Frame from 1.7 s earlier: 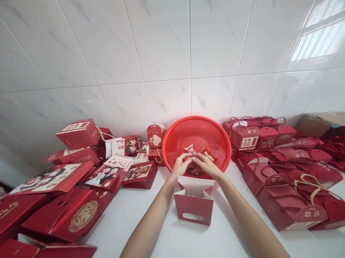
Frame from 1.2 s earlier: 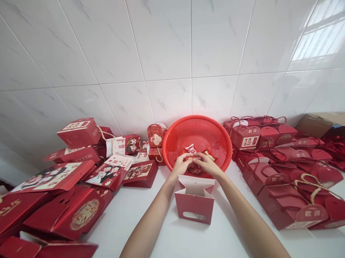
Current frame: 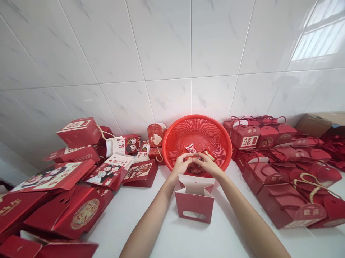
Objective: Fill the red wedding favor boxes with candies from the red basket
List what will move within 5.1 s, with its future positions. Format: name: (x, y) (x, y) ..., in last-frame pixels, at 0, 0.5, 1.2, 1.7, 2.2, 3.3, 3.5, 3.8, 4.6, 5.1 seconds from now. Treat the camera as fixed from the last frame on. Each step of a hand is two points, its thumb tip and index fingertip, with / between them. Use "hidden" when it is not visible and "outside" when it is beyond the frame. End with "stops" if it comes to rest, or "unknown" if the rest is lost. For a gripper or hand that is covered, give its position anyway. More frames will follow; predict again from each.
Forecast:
bunch of red wrapped candies: hidden hidden (197, 156) (198, 156) (199, 158) (199, 159) (200, 160) (199, 160) (207, 151) (205, 152)
left hand: (195, 159)/(194, 155) (195, 158)/(194, 156) (193, 159)/(193, 155) (191, 162)/(192, 155) (194, 169)/(197, 161) (194, 171)/(197, 165) (195, 171)/(197, 165) (195, 172)/(197, 165) (191, 162)/(194, 157) (188, 155)/(187, 149)
right hand: (192, 159)/(190, 157) (191, 158)/(190, 157) (193, 158)/(193, 154) (198, 161)/(197, 153) (196, 162)/(197, 155) (195, 164)/(195, 158) (195, 164)/(195, 158) (196, 164)/(195, 158) (204, 152)/(207, 146) (203, 151)/(204, 149)

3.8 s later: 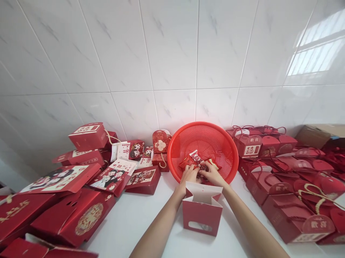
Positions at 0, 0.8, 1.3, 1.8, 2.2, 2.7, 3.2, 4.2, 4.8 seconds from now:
bunch of red wrapped candies: (203, 167) (211, 158) (209, 159) (208, 160) (213, 157) (215, 156) (215, 157) (214, 159) (211, 160)
left hand: (199, 179)/(201, 173) (194, 169)/(197, 164) (193, 161)/(191, 155) (190, 160)/(192, 157) (200, 175)/(200, 165) (202, 180)/(199, 163) (201, 180)/(201, 168) (194, 168)/(192, 159) (199, 173)/(197, 162)
right hand: (200, 171)/(199, 165) (208, 159)/(210, 154) (207, 158)/(208, 156) (206, 162)/(206, 158) (210, 158)/(212, 155) (211, 156)/(214, 154) (212, 158)/(213, 155) (210, 160)/(211, 156) (210, 162)/(210, 158)

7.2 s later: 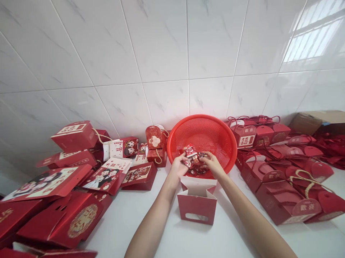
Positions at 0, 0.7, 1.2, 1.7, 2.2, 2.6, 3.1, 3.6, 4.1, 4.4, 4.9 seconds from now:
bunch of red wrapped candies: (202, 156) (201, 155) (197, 160) (203, 152) (206, 151) (206, 151) (205, 151) (203, 153) (202, 154) (201, 154) (199, 155)
red and white wrapped candy: hidden hidden hidden hidden hidden (184, 151) (179, 149) (182, 156) (176, 153) stops
right hand: (199, 159)/(200, 153) (199, 157)/(200, 156) (192, 164)/(192, 161) (203, 152)/(203, 151) (206, 151)/(206, 151) (206, 151)/(207, 150) (206, 152)/(207, 151) (203, 154)/(204, 153) stops

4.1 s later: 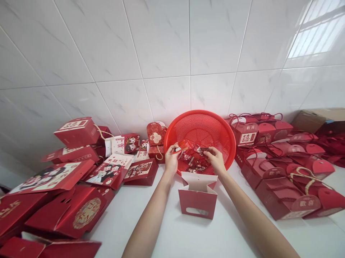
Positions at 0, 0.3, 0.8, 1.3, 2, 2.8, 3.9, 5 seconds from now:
red favor box with window: (198, 198) (198, 198) (198, 198) (198, 198) (198, 198) (198, 198) (201, 209) (199, 212)
red plastic basket: (200, 142) (200, 142) (200, 142) (199, 142) (200, 143) (201, 154) stops
bunch of red wrapped candies: (203, 150) (202, 150) (199, 152) (196, 158) (209, 147) (219, 140) (220, 181) (198, 177)
red and white wrapped candy: (177, 149) (178, 150) (179, 150) (186, 151) (184, 151) hidden hidden hidden
left hand: (182, 151)/(177, 149) (182, 153)/(178, 147) (180, 150)/(179, 144) (192, 162)/(192, 149) (189, 151)/(188, 148) (197, 183)/(203, 185) (209, 218)/(208, 181) (206, 221)/(208, 184)
right hand: (204, 151)/(205, 150) (204, 151)/(205, 150) (202, 152)/(202, 150) (195, 158)/(196, 155) (210, 144)/(211, 140) (222, 138)/(224, 136) (224, 182)/(215, 170) (205, 179)/(198, 167)

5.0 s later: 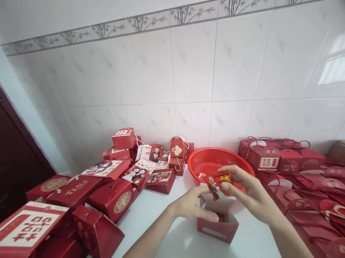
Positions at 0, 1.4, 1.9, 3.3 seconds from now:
red favor box with window: (217, 220) (216, 213) (216, 213) (213, 209)
bunch of red wrapped candies: (218, 183) (217, 181) (226, 172) hidden
left hand: (223, 226)/(226, 196) (212, 191)/(217, 188) (206, 189)/(208, 186) (206, 200)/(207, 183)
right hand: (224, 184)/(218, 175) (225, 174)/(221, 175) (232, 166)/(232, 168) (218, 199)/(214, 208)

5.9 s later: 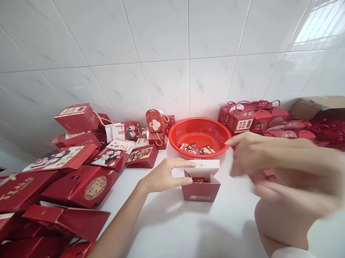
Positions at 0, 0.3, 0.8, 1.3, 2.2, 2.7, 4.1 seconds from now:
red favor box with window: (201, 183) (200, 184) (195, 173) (193, 173) (192, 170) (192, 170) hidden
left hand: (192, 180)/(196, 166) (190, 189)/(200, 172) (188, 171)/(192, 154) (184, 161)/(189, 161) (186, 159)/(188, 153) (180, 157)/(185, 160) (178, 157)/(180, 163)

